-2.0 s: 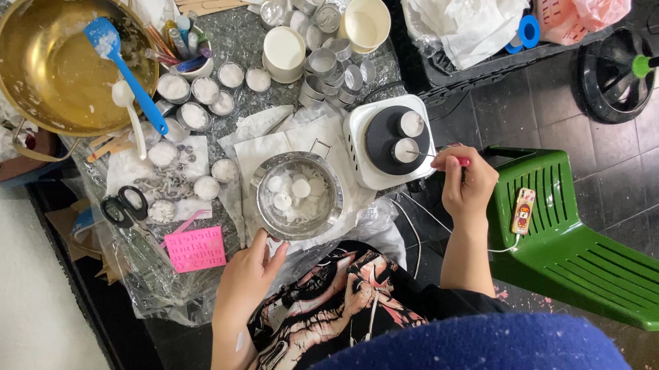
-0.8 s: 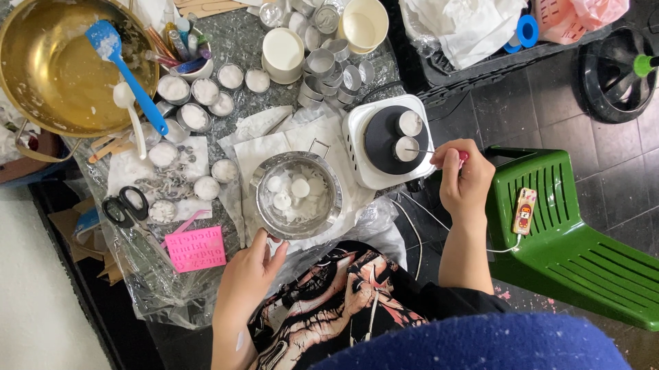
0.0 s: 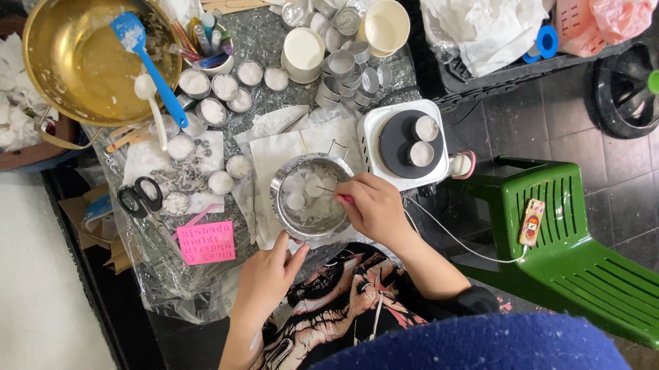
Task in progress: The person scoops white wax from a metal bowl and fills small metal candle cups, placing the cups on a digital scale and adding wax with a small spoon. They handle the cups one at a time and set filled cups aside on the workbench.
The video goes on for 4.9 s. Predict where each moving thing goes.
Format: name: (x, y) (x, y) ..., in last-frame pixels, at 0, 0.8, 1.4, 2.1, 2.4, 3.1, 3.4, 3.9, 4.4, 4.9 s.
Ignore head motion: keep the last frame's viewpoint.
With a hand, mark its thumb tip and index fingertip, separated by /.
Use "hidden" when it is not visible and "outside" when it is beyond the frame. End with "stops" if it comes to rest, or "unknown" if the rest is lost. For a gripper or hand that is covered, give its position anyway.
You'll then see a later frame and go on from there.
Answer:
pink-handled metal pick: (342, 196) (340, 198) (323, 201) (332, 191) (329, 195) (329, 195) (330, 197) (345, 193) (479, 173) (478, 163)
right hand: (340, 199)/(339, 192) (340, 201)/(338, 196) (319, 201)/(324, 198) (322, 195)/(327, 191) (320, 196)/(326, 190) (321, 194)/(326, 190) (323, 197)/(328, 194) (336, 194)/(340, 192) (491, 168)/(476, 162) (488, 154)/(477, 159)

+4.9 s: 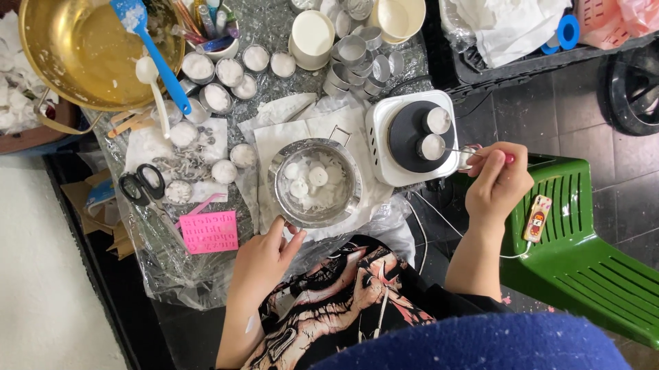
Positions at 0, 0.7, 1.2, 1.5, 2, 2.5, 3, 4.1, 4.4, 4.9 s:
pink-handled metal pick: (488, 155) (369, 193) (337, 192) (337, 197) (355, 186) (335, 196) (336, 187) (353, 187) (331, 178) (324, 189)
small steel melting pot with wax: (315, 183) (314, 182) (314, 181) (314, 180) (313, 181) (313, 179) (313, 178) (311, 170) stops
left hand: (303, 235)/(289, 231) (303, 235)/(289, 229) (302, 232)/(288, 228) (303, 231)/(288, 229) (302, 232)/(288, 228) (302, 229)/(287, 225) (302, 228)/(287, 225) (301, 219)/(283, 223) stops
right hand: (499, 146)/(487, 151) (366, 192)/(361, 186) (337, 194)/(338, 193) (335, 199)/(338, 197) (349, 185)/(348, 188) (329, 196)/(336, 195) (332, 189)/(336, 188) (342, 187)/(345, 184) (335, 184)/(329, 180) (328, 207)/(326, 202)

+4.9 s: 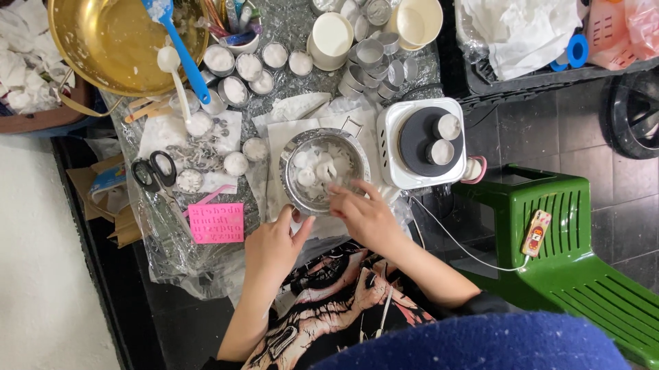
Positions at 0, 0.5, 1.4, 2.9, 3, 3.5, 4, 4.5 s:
pink-handled metal pick: (338, 192) (360, 189) (336, 202) (363, 191) (360, 190) (348, 193) (334, 213) (341, 192)
right hand: (340, 211)/(339, 205) (352, 190)/(349, 182) (339, 210)/(333, 205) (363, 191)/(358, 186) (361, 192)/(357, 187) (352, 195)/(344, 187) (337, 219)/(332, 212) (342, 195)/(335, 185)

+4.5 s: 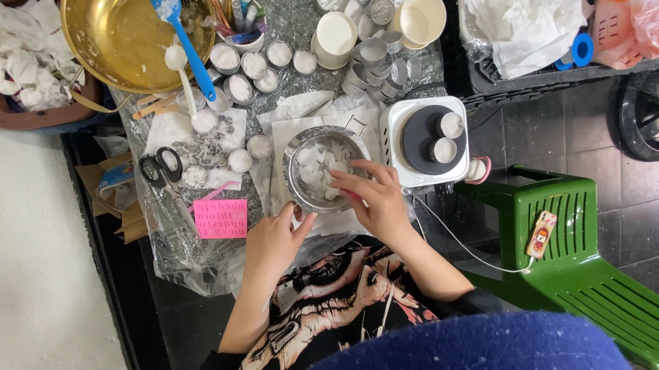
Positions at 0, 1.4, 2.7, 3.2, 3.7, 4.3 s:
pink-handled metal pick: (343, 188) (349, 194) (434, 194) (494, 172) (497, 173) (497, 160)
right hand: (343, 191)/(336, 181) (359, 206)/(346, 194) (424, 185)/(419, 181) (497, 165)/(490, 165) (502, 167)/(494, 167) (501, 156)/(497, 152)

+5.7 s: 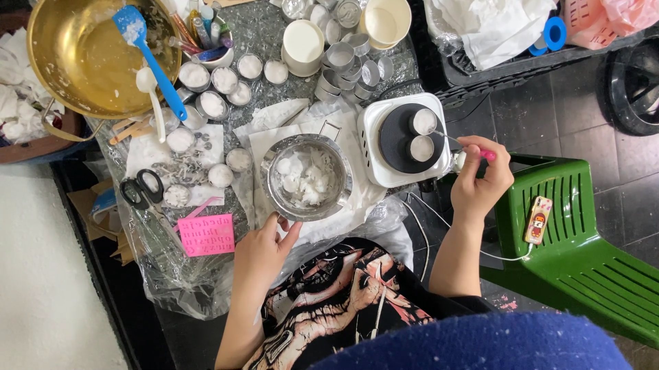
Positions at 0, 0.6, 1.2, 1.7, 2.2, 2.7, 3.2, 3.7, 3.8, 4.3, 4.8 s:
pink-handled metal pick: (471, 147) (465, 144) (469, 147) (462, 145) (469, 142) (473, 148) (467, 144) (467, 157) (467, 159) (465, 157) (479, 158)
right hand: (472, 141)/(466, 140) (464, 139)/(461, 142) (468, 141)/(465, 140) (462, 140)/(457, 143) (472, 140)/(465, 138) (475, 142)/(467, 142) (467, 138)/(463, 137) (474, 151)/(469, 151) (473, 152)/(467, 153) (468, 149)/(464, 153) (485, 151)/(478, 152)

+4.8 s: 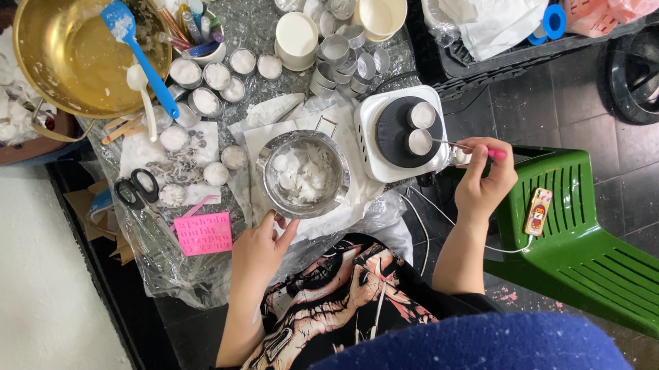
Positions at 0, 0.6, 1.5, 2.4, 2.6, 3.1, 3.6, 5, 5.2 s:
pink-handled metal pick: (477, 149) (474, 152) (343, 193) (326, 180) (294, 175) (288, 167) (283, 164) stops
small steel melting pot with wax: (303, 174) (303, 173) (295, 164) (293, 163) (294, 164) (290, 161) (285, 155) stops
left hand: (296, 223)/(280, 226) (296, 221)/(279, 226) (293, 218)/(276, 222) (291, 222)/(277, 208) (291, 223)/(281, 213) (292, 216)/(280, 209) (290, 208)/(277, 202) stops
right hand: (482, 142)/(475, 143) (481, 146)/(476, 144) (337, 190)/(333, 186) (324, 180)/(318, 175) (294, 178)/(290, 174) (287, 169)/(283, 166) (281, 166)/(276, 162) stops

